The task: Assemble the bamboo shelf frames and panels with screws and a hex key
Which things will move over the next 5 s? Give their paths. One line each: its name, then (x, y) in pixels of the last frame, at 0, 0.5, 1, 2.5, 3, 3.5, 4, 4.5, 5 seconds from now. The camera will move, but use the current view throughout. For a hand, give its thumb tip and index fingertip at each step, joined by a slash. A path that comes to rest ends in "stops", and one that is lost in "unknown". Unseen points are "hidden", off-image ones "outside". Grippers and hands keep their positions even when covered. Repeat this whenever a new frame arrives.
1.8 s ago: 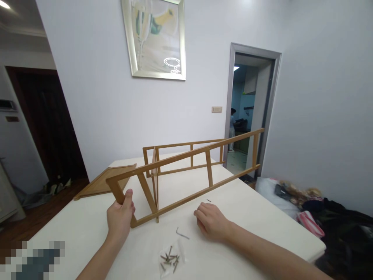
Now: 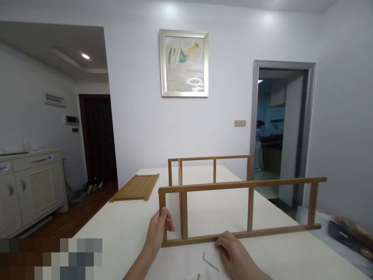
left hand: (166, 207)/(170, 218) (167, 210)/(169, 226) (166, 209)/(167, 226) (165, 211)/(165, 227) (164, 210)/(166, 227) (165, 210)/(166, 226) (165, 209)/(166, 226) (166, 210)/(173, 218) (163, 210)/(168, 230)
right hand: (224, 247)/(217, 251) (221, 244)/(216, 250) (223, 243)/(218, 248) (231, 250)/(222, 246) (229, 252)/(220, 251) (226, 251)/(218, 253) (214, 240)/(208, 241) (179, 220)/(177, 217) (184, 220)/(177, 219)

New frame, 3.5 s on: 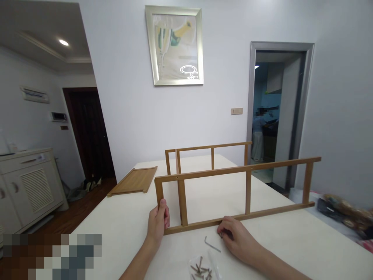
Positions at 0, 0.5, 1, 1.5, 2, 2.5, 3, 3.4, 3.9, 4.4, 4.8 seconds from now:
left hand: (165, 200)/(167, 215) (164, 199)/(167, 215) (166, 199)/(173, 207) (163, 200)/(169, 219) (163, 198)/(167, 220) (163, 196)/(168, 216) (167, 197)/(172, 216) stops
right hand: (227, 233)/(220, 236) (215, 224)/(209, 226) (179, 209)/(177, 206) (185, 208)/(178, 208) (184, 208)/(179, 213) (184, 204)/(179, 210) (189, 204)/(182, 204) (188, 203)/(181, 208) (186, 204)/(183, 212) (190, 201)/(188, 201) (226, 225)/(221, 226)

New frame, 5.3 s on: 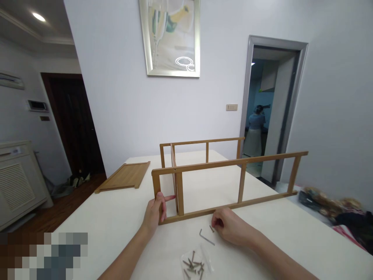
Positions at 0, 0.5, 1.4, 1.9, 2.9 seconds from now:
brass-colored screw: (214, 223) (209, 213) (177, 171) stops
right hand: (221, 227)/(214, 231) (214, 213)/(210, 218) (178, 171)/(178, 168) (179, 175)/(183, 169) (182, 174)/(180, 172)

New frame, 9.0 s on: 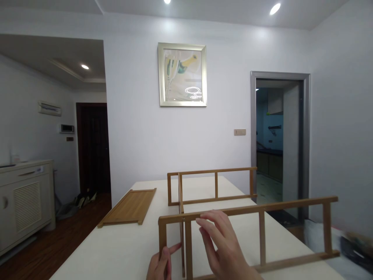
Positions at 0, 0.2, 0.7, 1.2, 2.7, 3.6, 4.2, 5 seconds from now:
silver hex key: hidden hidden outside outside (187, 236) (185, 225) (182, 224) (182, 230)
left hand: (167, 245)/(178, 263) (167, 245)/(172, 273) (167, 246)/(171, 275) (166, 246)/(171, 275) (164, 245)/(172, 271) (165, 245)/(177, 267) (163, 245)/(178, 267) (164, 244)/(183, 252)
right hand: (207, 232)/(196, 224) (224, 267)/(212, 266) outside outside (195, 235)/(187, 235) (192, 229)/(186, 228) (192, 235)/(181, 230) (189, 235)/(180, 232)

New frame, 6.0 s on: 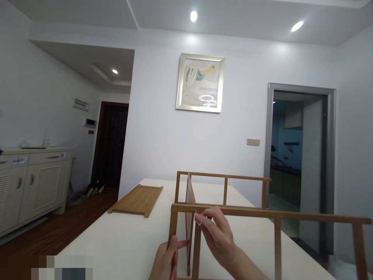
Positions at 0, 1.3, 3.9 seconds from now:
left hand: (173, 234)/(186, 260) (174, 235)/(185, 260) (176, 237)/(176, 267)
right hand: (204, 220)/(196, 215) (200, 216)/(197, 216) outside

